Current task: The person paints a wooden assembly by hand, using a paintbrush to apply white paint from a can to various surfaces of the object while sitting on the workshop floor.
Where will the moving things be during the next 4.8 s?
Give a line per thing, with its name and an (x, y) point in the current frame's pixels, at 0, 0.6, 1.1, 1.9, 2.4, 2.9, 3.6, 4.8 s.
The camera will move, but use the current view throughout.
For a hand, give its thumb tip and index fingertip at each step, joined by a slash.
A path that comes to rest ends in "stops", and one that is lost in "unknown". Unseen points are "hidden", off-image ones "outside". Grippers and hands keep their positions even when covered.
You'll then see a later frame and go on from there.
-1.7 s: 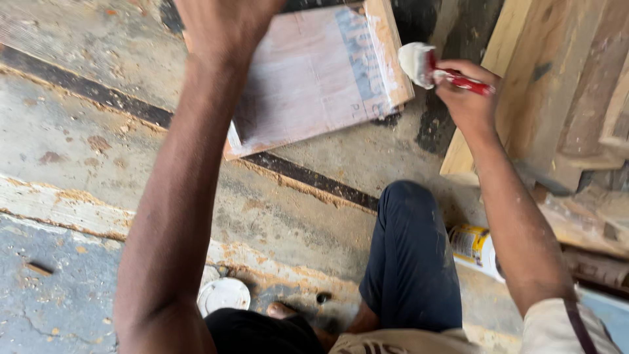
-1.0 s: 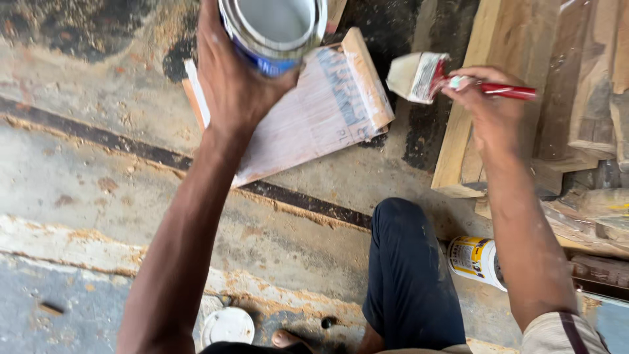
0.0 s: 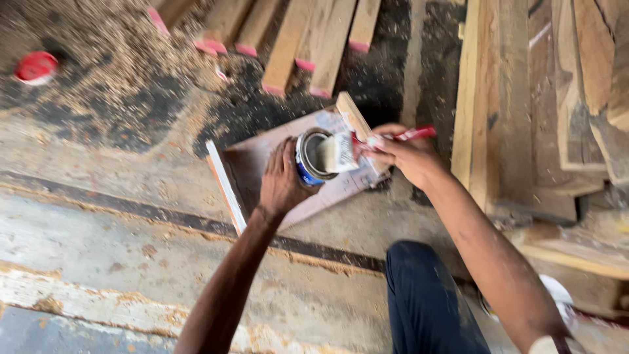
red-handled paintbrush: (366, 147) (407, 117) (377, 77) (380, 104) (399, 129) (416, 131) (406, 130) (399, 133)
blue-labelled paint can: (317, 156) (299, 140) (295, 137) (303, 129) stops
left hand: (323, 183)/(292, 139) (316, 165)/(271, 128) (312, 164)/(265, 126) (322, 159)/(272, 118) stops
right hand: (381, 146)/(375, 140) (422, 109)/(420, 112) (385, 74)/(384, 68) (387, 101)/(387, 97) (404, 129)/(403, 125) (420, 134)/(418, 126) (412, 132)/(410, 126) (406, 134)/(403, 127)

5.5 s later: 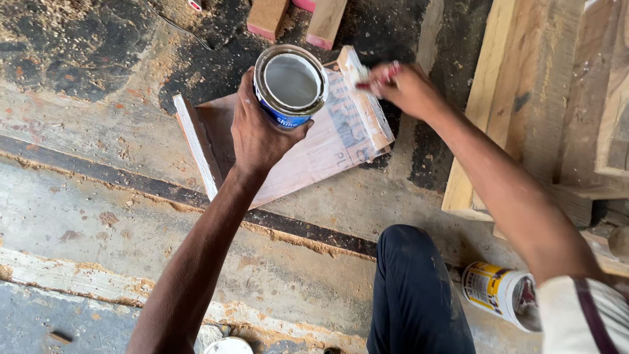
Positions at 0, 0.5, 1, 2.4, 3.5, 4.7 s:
red-handled paintbrush: (371, 78) (383, 37) (389, 40) (388, 144) (337, 145) (377, 158)
blue-labelled paint can: (290, 86) (284, 85) (284, 85) (267, 258) (271, 270) (271, 270)
U-shaped wooden assembly: (289, 134) (289, 134) (289, 134) (289, 134) (316, 149) (312, 108)
left hand: (312, 123)/(252, 71) (307, 120)/(241, 69) (303, 120)/(236, 71) (289, 277)/(226, 259) (224, 200)/(234, 201) (223, 268)/(203, 259)
right hand: (378, 90)/(373, 87) (388, 34)/(388, 30) (386, 38)/(386, 33) (394, 145)/(392, 140) (339, 149)/(339, 140) (381, 154)/(377, 151)

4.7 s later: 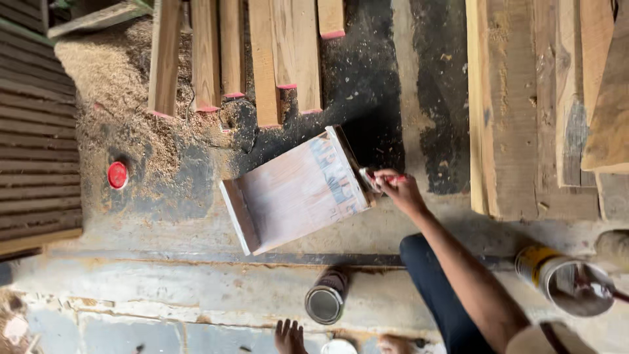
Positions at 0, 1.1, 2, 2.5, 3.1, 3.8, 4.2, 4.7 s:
red-handled paintbrush: (379, 179) (340, 263) (371, 223) (388, 199) (338, 111) (332, 111) (341, 160) (321, 113)
blue-labelled paint can: (325, 300) (327, 266) (338, 242) (332, 243) (326, 245) (323, 244) (315, 247) (315, 248)
left hand: (292, 315)/(282, 309) (348, 267)/(304, 270) (350, 253)/(311, 245) (354, 250)/(312, 245) (352, 250)/(320, 243) (349, 252)/(314, 247) (324, 261)/(315, 243) (312, 264)/(318, 242)
right hand: (380, 175)/(378, 171) (340, 267)/(337, 258) (371, 228)/(369, 224) (395, 196)/(397, 199) (337, 114)/(338, 113) (329, 116)/(330, 117) (341, 165)/(339, 162) (316, 119)/(319, 118)

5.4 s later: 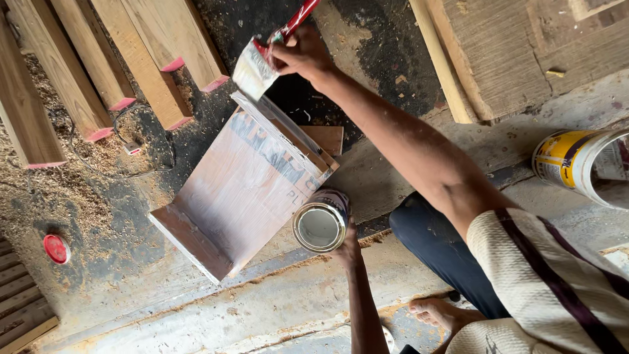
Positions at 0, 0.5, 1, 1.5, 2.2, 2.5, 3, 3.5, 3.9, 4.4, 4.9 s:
red-handled paintbrush: (269, 47) (285, 84) (299, 101) (342, 138) (356, 110) (353, 117) (337, 138) (350, 120) (360, 121) (360, 122) (361, 112)
blue-labelled paint can: (321, 223) (321, 224) (318, 221) (314, 221) (312, 216) (313, 215) (311, 223) (310, 217) (312, 217) (316, 219) (318, 217)
left hand: (313, 242)/(326, 213) (311, 243)/(324, 212) (311, 237)/(323, 207) (310, 236)/(320, 208) (313, 231)/(317, 206) (308, 230)/(318, 205) (314, 232)/(316, 210) (306, 234)/(319, 205) (310, 233)/(319, 210) (344, 222)/(315, 217) (318, 235)/(322, 210)
right hand: (267, 58)/(271, 58) (285, 88)/(286, 89) (297, 102)/(299, 106) (342, 140)/(337, 138) (357, 121)/(353, 117) (351, 129)/(346, 127) (336, 139)/(336, 139) (346, 132)/(343, 133) (359, 123)/(357, 126) (364, 117)/(361, 117) (362, 113)/(362, 113)

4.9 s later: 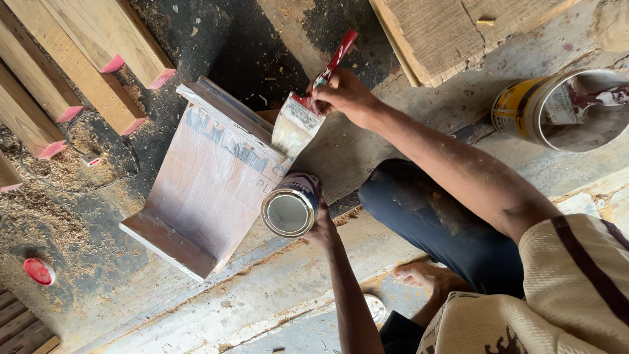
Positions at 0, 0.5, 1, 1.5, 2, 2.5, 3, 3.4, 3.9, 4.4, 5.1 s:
red-handled paintbrush: (313, 96) (300, 104) (322, 127) (324, 140) (305, 173) (313, 157) (338, 168) (346, 175) (311, 214) (325, 196) (322, 183)
blue-labelled paint can: (291, 206) (293, 208) (306, 195) (296, 216) (291, 215) (296, 216) (301, 214) (300, 209) (305, 207) (312, 199) (309, 194)
left hand: (292, 225)/(295, 198) (295, 223)/(298, 198) (315, 207)/(302, 191) (320, 213)/(284, 220) (320, 215)/(280, 229) (324, 210)/(281, 238) (327, 210)/(285, 231) (329, 206)/(286, 232) (337, 198)/(285, 229) (343, 187)/(292, 214) (341, 190)/(285, 215)
right hand: (314, 98)/(314, 96) (302, 112)/(300, 109) (313, 138)/(310, 134) (321, 146)/(320, 142) (329, 180)/(307, 180) (336, 158)/(315, 157) (352, 173)/(331, 168) (351, 171)/(336, 172) (318, 219)/(307, 208) (326, 199)/(320, 191) (334, 188)/(321, 182)

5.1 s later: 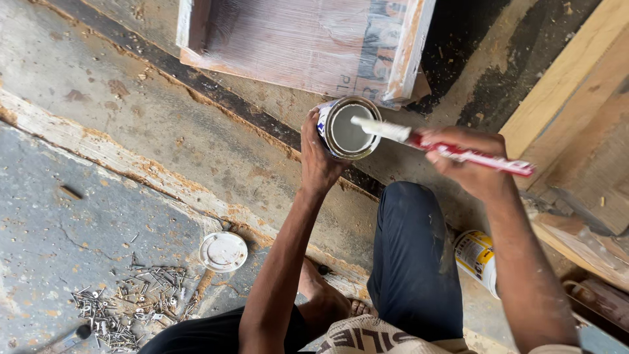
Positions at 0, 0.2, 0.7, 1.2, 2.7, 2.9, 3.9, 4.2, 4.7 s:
red-handled paintbrush: (425, 143) (413, 163) (473, 130) (417, 143) (394, 40) (392, 38) outside outside outside
blue-labelled paint can: (348, 128) (351, 128) (342, 126) (345, 126) (356, 118) (358, 116) (362, 109) (365, 106) (370, 103)
left hand: (360, 153)/(316, 115) (359, 152)/(320, 115) (357, 152)/(309, 119) (360, 151)/(312, 118) (367, 147)/(314, 114) (370, 144)/(315, 111) (375, 134)/(324, 104) (378, 133)/(327, 102) (381, 130)/(331, 99)
right hand: (429, 156)/(425, 142) (433, 179)/(425, 160) (475, 134)/(477, 125) (423, 154)/(419, 142) (387, 30)/(400, 17) (382, 39)/(395, 25) outside outside outside

